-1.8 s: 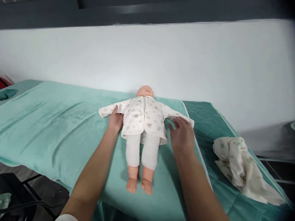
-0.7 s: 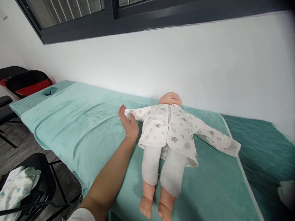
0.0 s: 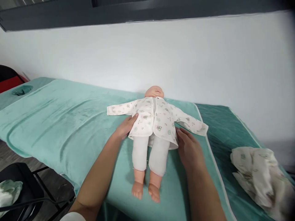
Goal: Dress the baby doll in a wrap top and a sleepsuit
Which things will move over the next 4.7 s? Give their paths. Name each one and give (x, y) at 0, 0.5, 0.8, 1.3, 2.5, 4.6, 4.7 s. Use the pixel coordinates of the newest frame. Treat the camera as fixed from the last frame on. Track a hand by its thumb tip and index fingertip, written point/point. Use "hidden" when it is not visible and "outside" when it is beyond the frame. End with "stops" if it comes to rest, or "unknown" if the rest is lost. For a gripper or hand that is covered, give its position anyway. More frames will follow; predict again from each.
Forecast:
white patterned baby pants: (260, 181) (260, 181) (260, 181) (236, 206) hidden outside outside
white patterned baby wrap top: (154, 118) (156, 116) (154, 112) stops
baby doll: (153, 131) (155, 129) (153, 124) stops
left hand: (139, 113)/(144, 118) (144, 117)/(146, 114) (135, 123)/(135, 120) (148, 195)/(158, 186) unknown
right hand: (178, 129)/(179, 128) (176, 122)/(172, 118) (205, 144)/(210, 134) (238, 185)/(236, 183) unknown

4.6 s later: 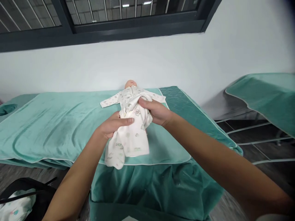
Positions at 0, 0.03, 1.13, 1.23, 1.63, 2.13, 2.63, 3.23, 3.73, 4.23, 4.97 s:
white patterned baby pants: (132, 130) (132, 129) (138, 137) (139, 137) (141, 138) (144, 129) (141, 118) (140, 113) (133, 111) (136, 113) (135, 115)
right hand: (138, 97)/(129, 105) (140, 95)/(129, 103) (146, 122)/(146, 123) (147, 122)/(146, 123) (151, 124)/(148, 121) (153, 115)/(151, 116) (152, 107)/(152, 109) (150, 107)/(149, 102) (134, 105)/(135, 108) (140, 95)/(140, 99) (133, 107)/(132, 105)

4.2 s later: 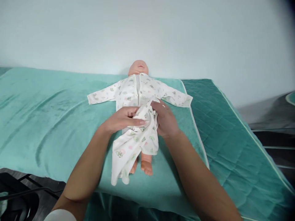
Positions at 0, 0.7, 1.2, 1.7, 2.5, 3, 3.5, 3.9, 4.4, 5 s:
white patterned baby pants: (136, 138) (133, 141) (139, 136) (138, 137) (140, 135) (144, 136) (146, 155) (144, 162) (136, 158) (140, 157)
left hand: (146, 122)/(144, 119) (135, 103)/(132, 108) (147, 115)/(144, 116) (139, 108)/(140, 112) (139, 106)/(143, 109) (138, 126)/(140, 123) (140, 172)/(138, 151) (136, 186)/(131, 166) (116, 171)/(116, 167) (125, 168)/(126, 167)
right hand: (149, 101)/(147, 107) (132, 122)/(131, 116) (145, 107)/(143, 104) (138, 120)/(135, 112) (143, 111)/(140, 103) (138, 121)/(142, 119) (139, 132)/(136, 132) (136, 136)/(136, 136) stops

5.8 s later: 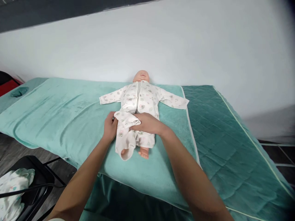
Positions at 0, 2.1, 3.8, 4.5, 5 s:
white patterned baby wrap top: (140, 98) (140, 98) (133, 95) (130, 85) (130, 85)
right hand: (131, 128)/(129, 124) (131, 120)/(129, 115) (178, 100)/(179, 97) (142, 117)/(147, 120) (135, 124)/(139, 123)

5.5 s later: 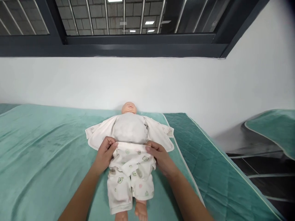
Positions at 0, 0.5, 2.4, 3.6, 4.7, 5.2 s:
white patterned baby pants: (131, 172) (132, 164) (132, 163) (131, 162) (130, 160) (136, 162)
left hand: (116, 142)/(114, 145) (117, 126)/(115, 130) (115, 137)/(114, 135) (115, 138)/(115, 132) (117, 138)/(116, 133) (119, 138)/(116, 137)
right hand: (144, 146)/(149, 153) (151, 137)/(152, 142) (141, 139)/(142, 135) (143, 140)/(144, 137) (142, 141)/(142, 137) (146, 134)/(144, 136)

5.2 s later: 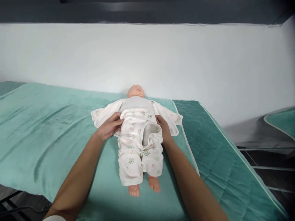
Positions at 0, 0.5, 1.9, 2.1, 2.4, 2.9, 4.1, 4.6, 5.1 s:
white patterned baby pants: (139, 144) (139, 144) (135, 141) (135, 141) (135, 141) (135, 143) (136, 138) (134, 138) (135, 140)
left hand: (125, 121)/(122, 120) (124, 118)/(120, 119) (123, 115)/(122, 113) (123, 114)/(125, 112) (121, 113)/(121, 110) (125, 113)/(126, 112) (127, 102)/(124, 105) (121, 106)/(119, 110) unknown
right hand: (152, 118)/(150, 120) (147, 121)/(149, 119) (146, 122)/(145, 117) unknown

